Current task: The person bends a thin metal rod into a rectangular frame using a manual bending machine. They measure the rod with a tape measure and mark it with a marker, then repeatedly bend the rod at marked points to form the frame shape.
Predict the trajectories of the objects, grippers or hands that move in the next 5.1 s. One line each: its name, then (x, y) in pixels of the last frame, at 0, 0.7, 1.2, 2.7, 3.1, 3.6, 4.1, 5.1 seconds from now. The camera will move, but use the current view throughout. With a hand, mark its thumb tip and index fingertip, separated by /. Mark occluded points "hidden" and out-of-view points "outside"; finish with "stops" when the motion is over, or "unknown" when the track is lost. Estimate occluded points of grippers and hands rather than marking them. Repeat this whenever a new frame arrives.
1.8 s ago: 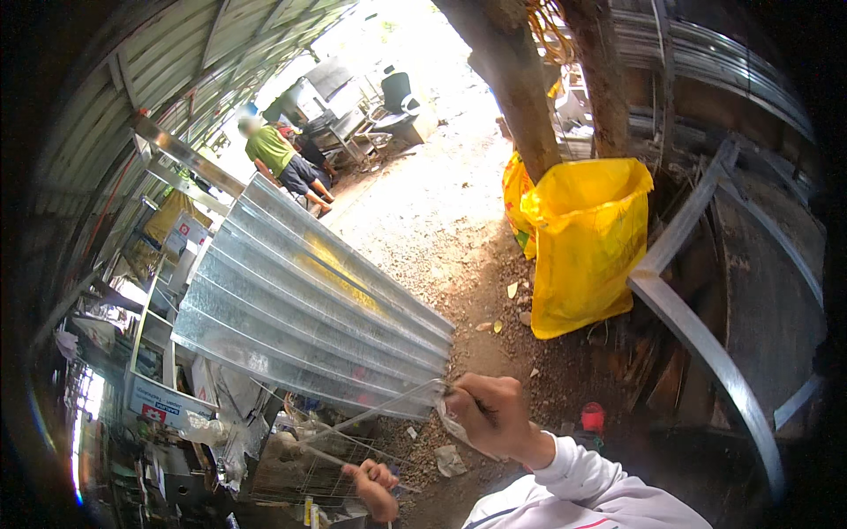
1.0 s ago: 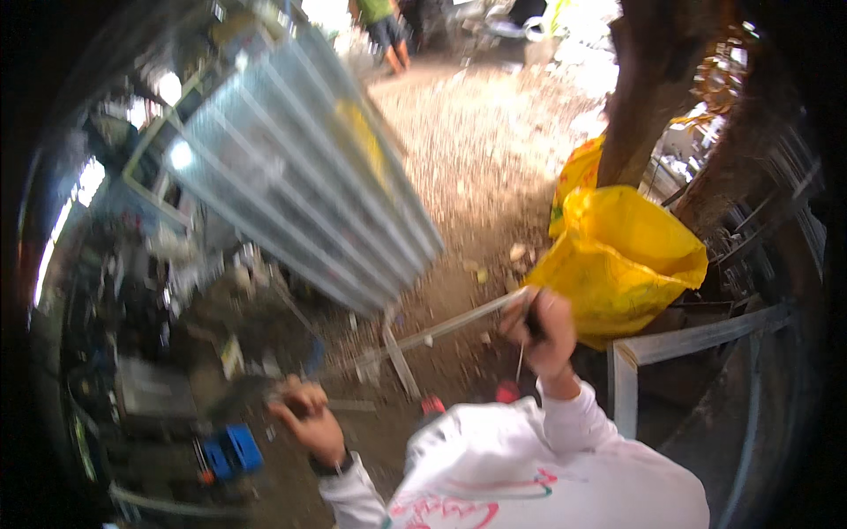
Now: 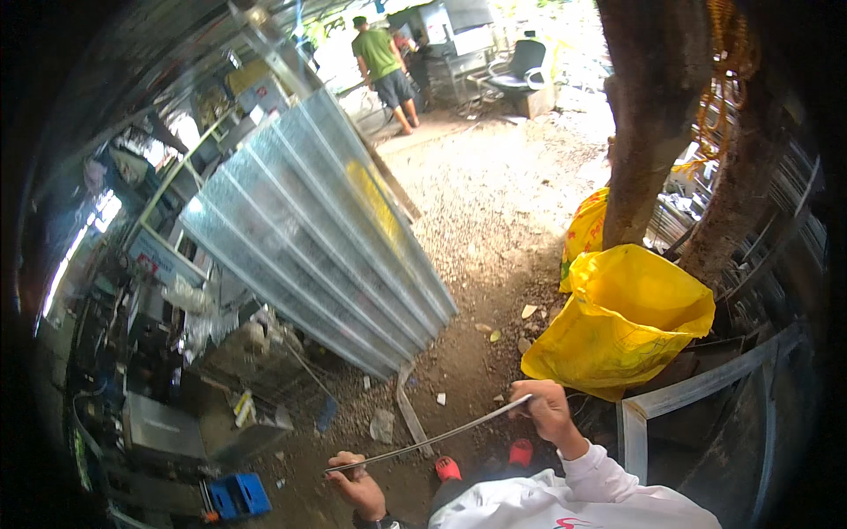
thin bent metal rod: (430, 442) (393, 409) (331, 448) outside outside outside hidden hidden
left hand: (325, 470)/(351, 464) (312, 447)/(329, 443) (282, 484)/(307, 485) outside outside unknown
right hand: (534, 394)/(514, 411) (456, 364)/(464, 383) (385, 401)/(405, 413) (157, 517)/(167, 518) (138, 489)/(148, 500) outside outside unknown

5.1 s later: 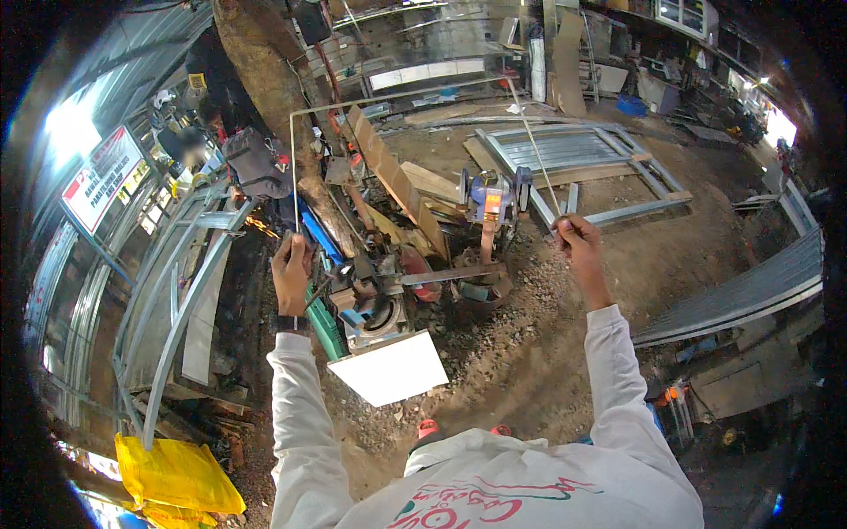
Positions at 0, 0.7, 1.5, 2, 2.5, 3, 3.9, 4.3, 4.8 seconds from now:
thin bent metal rod: (400, 93) (383, 123) (410, 207) (485, 314) (419, 325) (393, 315) (418, 183) (429, 177) (442, 206)
left hand: (298, 236)/(307, 251) (323, 260)/(339, 270) (426, 317)/(426, 275) (456, 393)/(457, 377) (350, 355)/(356, 367) (292, 338)/(316, 346) (378, 347)/(398, 364) stops
right hand: (556, 219)/(549, 228) (504, 247)/(494, 255) (450, 309)/(444, 303) (558, 279)/(555, 270) (515, 273)/(506, 293) (504, 304)/(499, 311) (520, 176)/(514, 211) (531, 168)/(532, 204) (539, 186)/(536, 209)

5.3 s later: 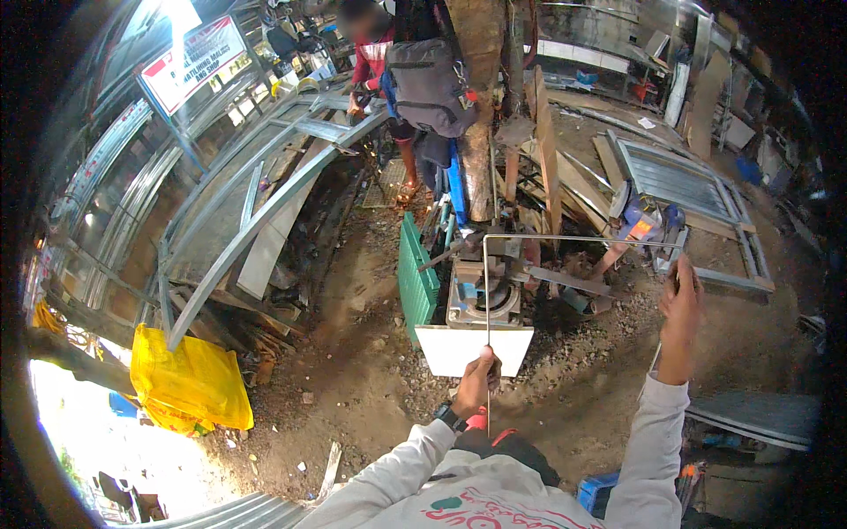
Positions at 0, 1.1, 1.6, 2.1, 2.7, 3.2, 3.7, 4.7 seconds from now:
thin bent metal rod: (585, 239) (615, 299) (636, 352) (668, 377) (722, 320) (701, 325) (603, 292) (591, 288)
left hand: (485, 348)/(497, 372) (467, 300)/(481, 320) (555, 404)/(566, 414) (615, 458)/(624, 461) (662, 361)/(665, 359) (609, 351)/(605, 345) (435, 281)/(431, 275) (424, 288)/(424, 276)
right hand: (683, 260)/(673, 264) (709, 312)/(684, 306) (692, 311)/(688, 299) (685, 304)/(683, 295) (747, 331)/(769, 311) (785, 309)/(784, 307) (681, 304)/(677, 312) (659, 300)/(657, 310)

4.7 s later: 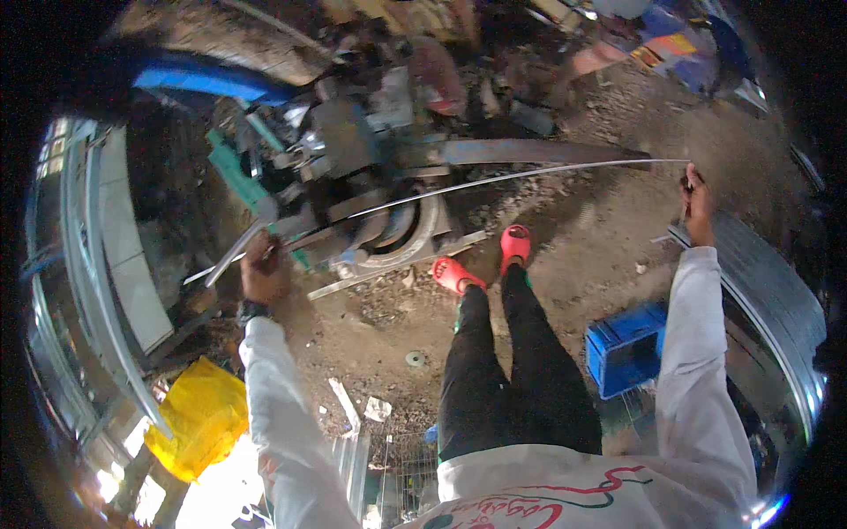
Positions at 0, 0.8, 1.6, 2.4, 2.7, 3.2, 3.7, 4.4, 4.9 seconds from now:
thin bent metal rod: (582, 165) (559, 182) (542, 173) (559, 151) (552, 154) (566, 186) (564, 187) (570, 182) (588, 170)
steel clamp handle of bending machine: (236, 250) (237, 256) (256, 256) (281, 272) (256, 306) (278, 176) (302, 107) (290, 119) (261, 285)
left hand: (282, 256)/(271, 238) (241, 281)/(218, 262) (234, 290)/(230, 283) (281, 312)/(288, 305) (327, 314)/(304, 298) (299, 107)/(287, 100) (329, 95)/(297, 104) (309, 89)/(310, 91) (234, 192)/(237, 183)
right hand: (691, 164)/(685, 175) (707, 171)/(702, 175) (682, 189)/(682, 173) (654, 118)/(650, 117) (686, 149)/(680, 142) (666, 174)/(658, 182) (667, 171)/(657, 178) (686, 162)/(685, 179) (718, 148)/(717, 164)

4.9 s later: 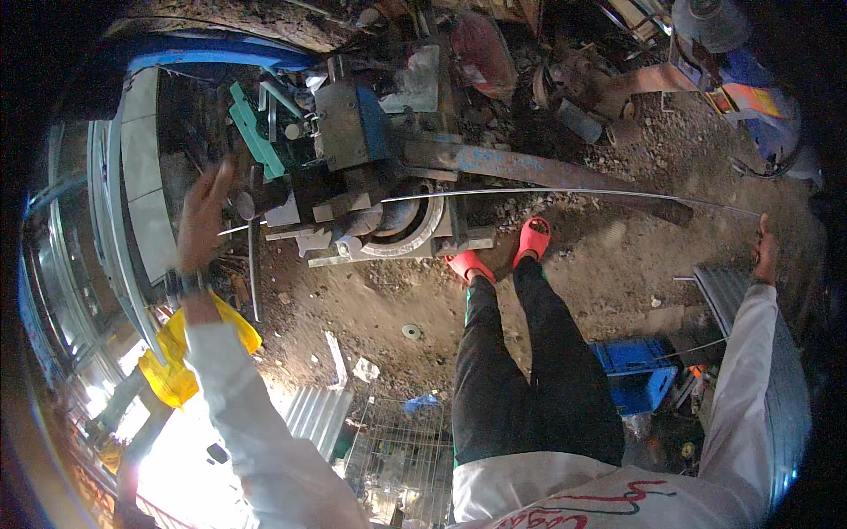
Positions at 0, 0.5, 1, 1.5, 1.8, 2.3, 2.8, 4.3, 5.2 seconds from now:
thin bent metal rod: (622, 193) (601, 190) (614, 183) (644, 193) (674, 197) (648, 204) (627, 201) (639, 196) (661, 197)
steel clamp handle of bending machine: (253, 264) (258, 258) (266, 197) (243, 188) (229, 182) (205, 172) (209, 199) (303, 94) (295, 88)
left hand: (230, 175)/(238, 161) (254, 304)/(247, 293) (224, 171)/(221, 165) (179, 196)/(184, 183) (182, 182)/(190, 172) (187, 191)/(192, 184) (199, 228)/(216, 218) (331, 72)/(327, 66) (333, 75)/(314, 76)
right hand: (764, 214)/(757, 230) (765, 207)/(759, 214) (804, 217)/(793, 206) (740, 201)/(730, 206) (747, 209)/(737, 212) (753, 218)/(747, 223) (751, 224)/(745, 228) (754, 209)/(751, 223) (750, 215)/(742, 216)

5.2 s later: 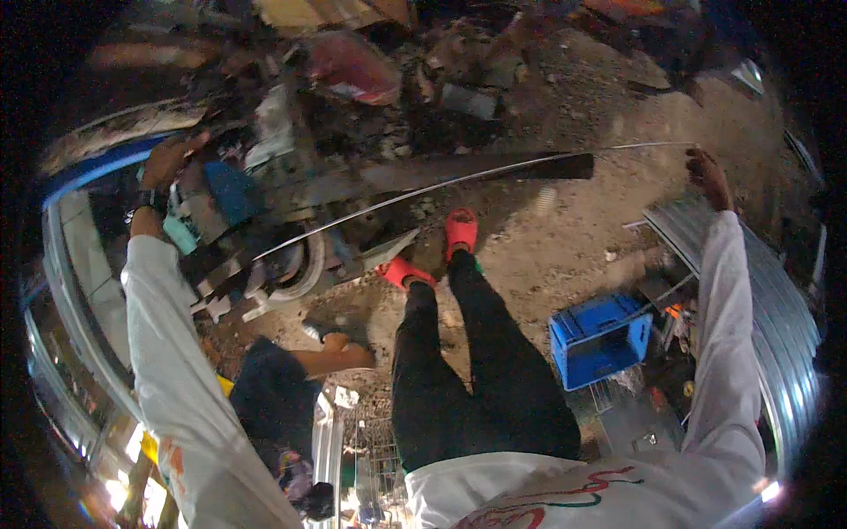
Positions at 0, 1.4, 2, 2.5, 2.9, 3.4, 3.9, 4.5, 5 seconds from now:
thin bent metal rod: (562, 156) (589, 191) stops
steel clamp handle of bending machine: (192, 148) hidden hidden hidden hidden (187, 173) (187, 173) hidden hidden
left hand: (209, 134)/(200, 135) (190, 153)/(180, 150) (394, 377)/(395, 351) (449, 427)/(461, 390) (430, 473)/(432, 455) (433, 467)/(433, 453) (462, 401)/(458, 379) unknown
right hand: (697, 149)/(688, 152) (700, 298)/(702, 294) (425, 416)/(424, 410) (383, 432)/(382, 428) (404, 457)/(403, 455) (467, 461)/(471, 457) (533, 430)/(540, 421) (633, 373)/(634, 369) (648, 360)/(642, 358)

